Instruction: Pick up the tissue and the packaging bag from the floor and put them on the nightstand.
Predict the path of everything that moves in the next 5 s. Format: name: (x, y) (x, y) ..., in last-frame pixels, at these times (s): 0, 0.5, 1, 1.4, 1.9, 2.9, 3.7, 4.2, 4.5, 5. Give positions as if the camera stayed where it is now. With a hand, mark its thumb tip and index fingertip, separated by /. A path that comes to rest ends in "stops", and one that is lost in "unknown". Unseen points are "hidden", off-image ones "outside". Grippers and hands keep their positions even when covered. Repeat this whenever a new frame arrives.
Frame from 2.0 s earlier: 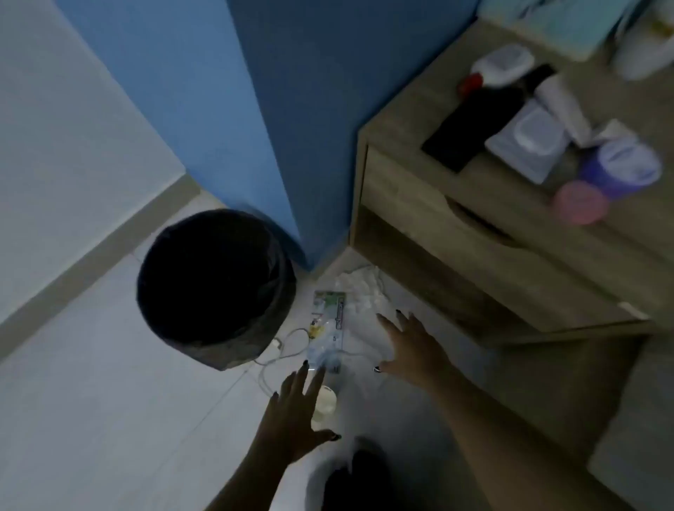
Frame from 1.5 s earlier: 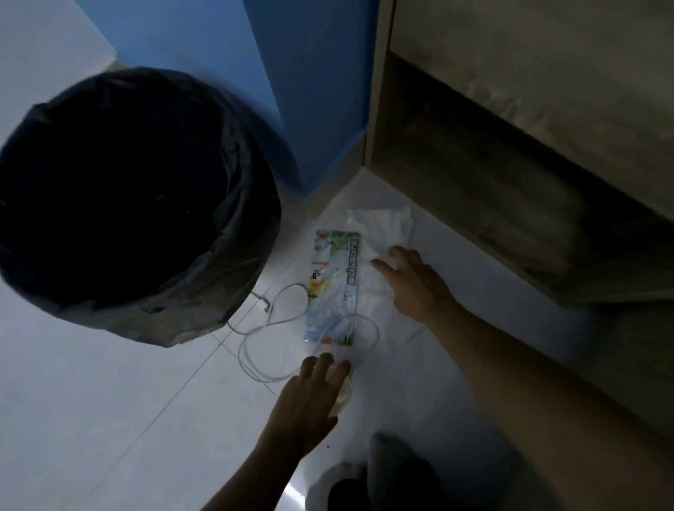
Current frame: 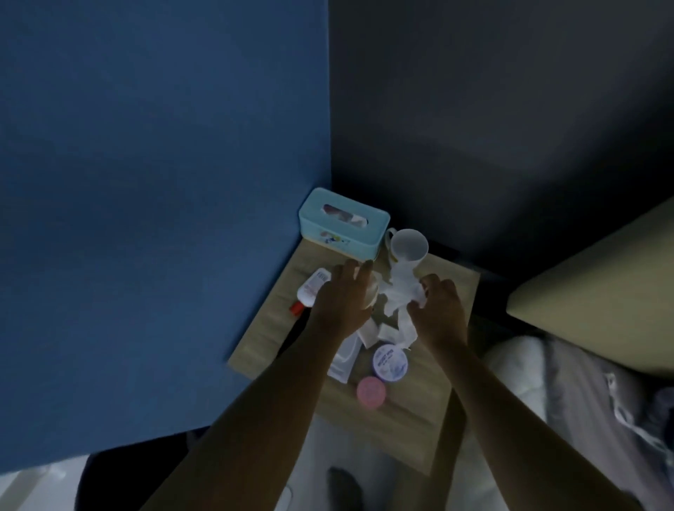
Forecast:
crumpled white tissue: (403, 298) (406, 297) (424, 291) stops
scissors packaging bag: (264, 478) (264, 478) (264, 478) (264, 478) (269, 476) outside (402, 334) (395, 339) (389, 339) (379, 341)
white charging cable: (289, 497) (289, 497) (289, 497) (289, 497) outside (244, 490) (306, 333) (332, 337) (329, 333) (332, 325)
left hand: (374, 304)/(369, 258) (381, 300)/(377, 259) (311, 374)/(303, 340) outside/(242, 496) outside/(242, 472) outside/(242, 495) (286, 307)/(292, 303) (324, 307)/(315, 302) (311, 310)/(309, 308) (312, 347)/(313, 339)
right hand: (413, 303)/(421, 282) (402, 311)/(424, 281) (336, 368)/(343, 332) (263, 490)/(274, 454) (281, 467)/(290, 435) (278, 497)/(281, 475) (445, 327)/(442, 324) (432, 313)/(439, 301) (410, 302)/(415, 292) (388, 325)/(394, 313)

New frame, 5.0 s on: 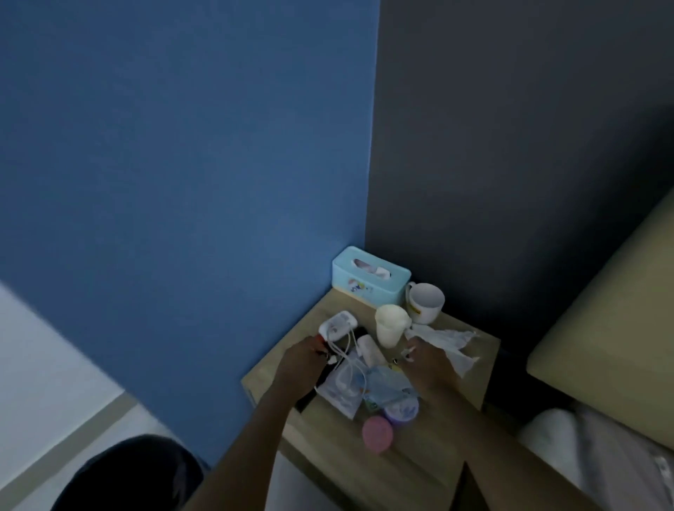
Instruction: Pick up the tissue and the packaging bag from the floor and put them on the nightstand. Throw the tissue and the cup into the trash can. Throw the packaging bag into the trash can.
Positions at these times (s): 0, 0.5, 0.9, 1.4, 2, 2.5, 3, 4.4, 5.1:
crumpled white tissue: (447, 343) (447, 343) (426, 335) (435, 337) (308, 324) (100, 508) (125, 481) outside outside
white paper cup: (392, 325) (392, 325) (398, 319) (397, 313) (268, 351) outside outside outside outside
scissors packaging bag: (390, 381) (405, 383) (405, 383) (405, 383) (405, 383) (405, 383) (405, 383) (405, 383) (382, 363)
left hand: (323, 355)/(325, 352) (368, 398)/(348, 374) (412, 334)/(385, 294) (407, 326)/(385, 294) (287, 380)/(246, 344) outside outside (291, 397)/(270, 391) (313, 406)/(269, 401)
right hand: (398, 355)/(405, 349) (425, 368)/(434, 355) (418, 342)/(437, 320) (445, 341)/(444, 330) (327, 338)/(316, 326) outside/(95, 510) (117, 492)/(118, 477) (369, 406)/(379, 355) (397, 383)/(377, 351)

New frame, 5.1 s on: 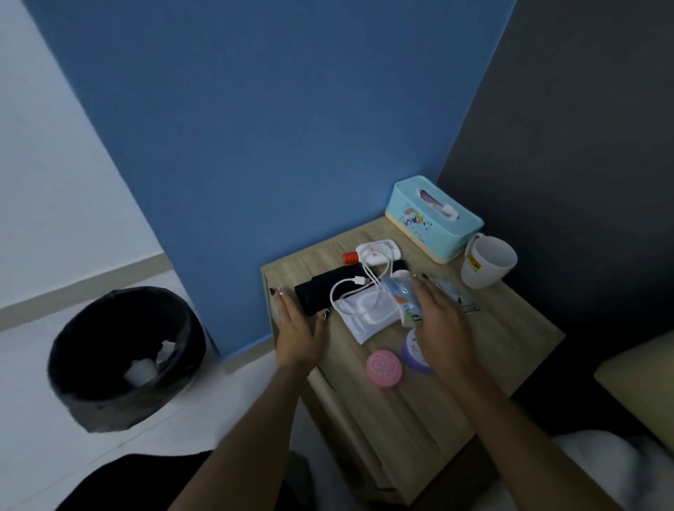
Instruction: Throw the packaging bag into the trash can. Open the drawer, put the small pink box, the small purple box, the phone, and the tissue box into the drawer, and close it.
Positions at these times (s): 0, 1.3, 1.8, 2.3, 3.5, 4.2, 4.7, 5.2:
scissors packaging bag: (416, 296) (122, 334) (136, 341) stops
wooden drawer: (332, 411) (332, 411) (332, 411) (332, 411) (332, 411) (311, 391) (249, 435) (192, 460)
left hand: (324, 312)/(282, 290) (60, 368)/(41, 362) (51, 374)/(30, 370) (91, 298)/(100, 300) (315, 347)/(283, 321) (317, 347)/(284, 328) (269, 376)/(239, 351) (222, 402)/(200, 379)
right hand: (425, 323)/(415, 281) (122, 340)/(119, 327) (133, 342)/(131, 329) (245, 287)/(247, 287) (354, 368)/(364, 350) (357, 368)/(365, 346) (362, 371)/(366, 347) (361, 371)/(366, 349)

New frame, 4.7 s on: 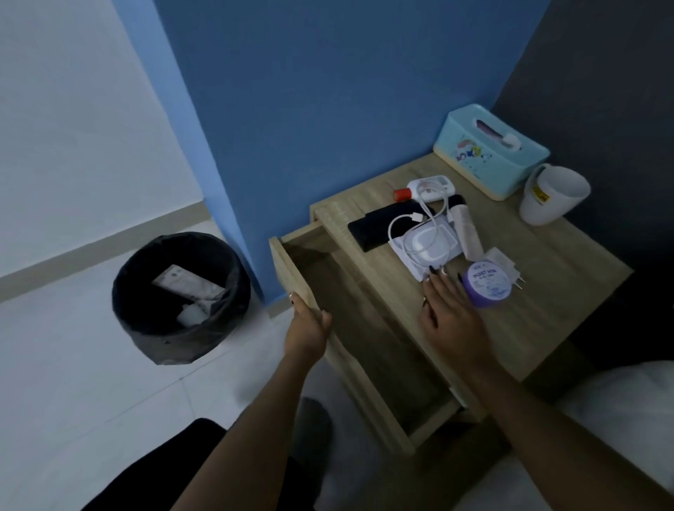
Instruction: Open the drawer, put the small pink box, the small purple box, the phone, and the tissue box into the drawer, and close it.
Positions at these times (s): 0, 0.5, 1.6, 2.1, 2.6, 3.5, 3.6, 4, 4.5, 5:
wooden drawer: (337, 353) (291, 366) (289, 370) (292, 373) (294, 377) (272, 351) (274, 353) (281, 362) (285, 369) (285, 365)
small round pink box: hidden hidden (449, 299) (292, 295) (271, 295) stops
small round purple box: (488, 283) (488, 283) (488, 283) (488, 283) (488, 283) (491, 277) (493, 277) (468, 265) (310, 273) (305, 282)
left hand: (329, 310)/(295, 289) (287, 333)/(262, 314) (259, 278)/(229, 260) (249, 282)/(230, 264) (249, 279)/(231, 260) (256, 279)/(243, 277) (258, 278)/(245, 277) (254, 281)/(229, 272) (266, 270)/(260, 250) (263, 272)/(262, 252)
right hand: (426, 303)/(427, 282) (427, 304)/(427, 284) (432, 310)/(458, 295) (281, 306)/(295, 274) (270, 299)/(278, 278) (467, 285)/(519, 253) (467, 286)/(514, 257) (446, 277)/(491, 243) (298, 290)/(321, 243) (293, 293)/(311, 263)

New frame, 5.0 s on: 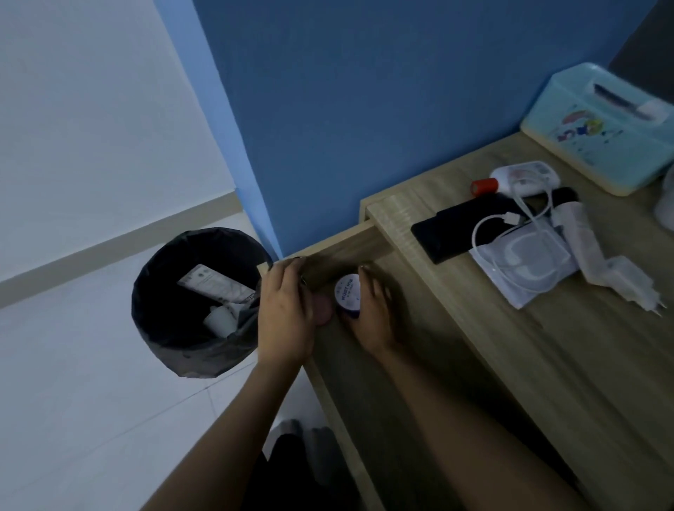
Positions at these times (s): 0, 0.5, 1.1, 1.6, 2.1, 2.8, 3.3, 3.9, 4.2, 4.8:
black phone: (458, 229) (458, 229) (448, 222) (440, 221) (375, 294) (339, 358) (344, 375) stops
white wet tissue pack: (526, 260) (526, 260) (526, 260) (526, 260) (526, 260) (526, 260) (526, 260) (534, 256) (540, 257) (455, 274)
left hand: (303, 285)/(303, 260) (307, 287)/(300, 262) (313, 294)/(298, 264) (311, 293)/(298, 263) (282, 286)/(261, 253) (275, 290)/(258, 262) stops
right hand: (336, 307)/(359, 270) (342, 306)/(363, 258) (419, 230)/(455, 204) (408, 262)/(429, 227) (363, 338)/(382, 272) (339, 389)/(348, 345) (378, 342)/(382, 306) (479, 265)/(597, 258) (503, 270)/(641, 231) (429, 322)/(510, 228)

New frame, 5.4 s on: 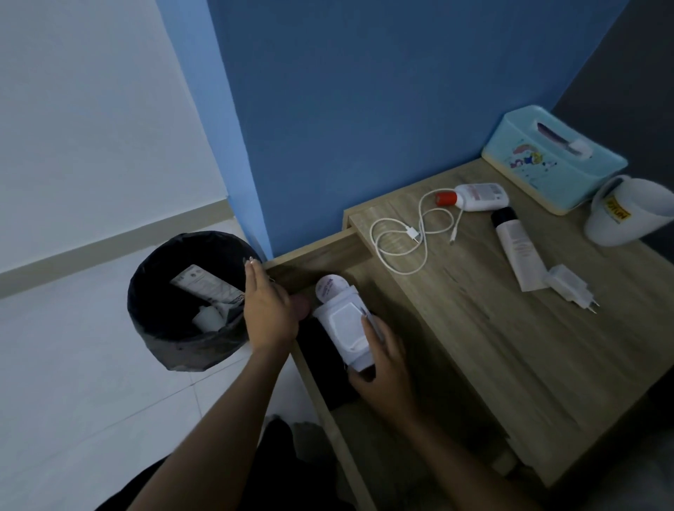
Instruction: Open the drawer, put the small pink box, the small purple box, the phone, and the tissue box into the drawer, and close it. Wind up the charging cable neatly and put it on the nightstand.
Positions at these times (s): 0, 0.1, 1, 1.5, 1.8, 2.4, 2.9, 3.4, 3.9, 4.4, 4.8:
white charging cable: (412, 233) (412, 233) (412, 233) (412, 233) (412, 233) (412, 233) (412, 233) (412, 233) (426, 227) (445, 235) (506, 232)
wooden drawer: (314, 388) (312, 388) (310, 391) (313, 395) (316, 400) (391, 363) (403, 343) (400, 333) stops
left hand: (271, 284)/(252, 260) (269, 286)/(251, 260) (270, 282)/(251, 260) (269, 296)/(263, 294) (272, 295)/(265, 294) (343, 268)/(326, 249) (371, 258)/(356, 239) (368, 242)/(350, 228) (433, 232)/(403, 221) (432, 220)/(431, 215) (522, 71)/(528, 101)
right hand: (343, 368)/(365, 312) (345, 368)/(365, 317) (354, 352)/(346, 333) (437, 308)/(430, 288) (439, 312)/(432, 291) (439, 314)/(428, 290) (439, 312)/(431, 288) (440, 315)/(431, 292) (438, 260)/(443, 240) (440, 244)/(448, 247) (527, 236)/(517, 216)

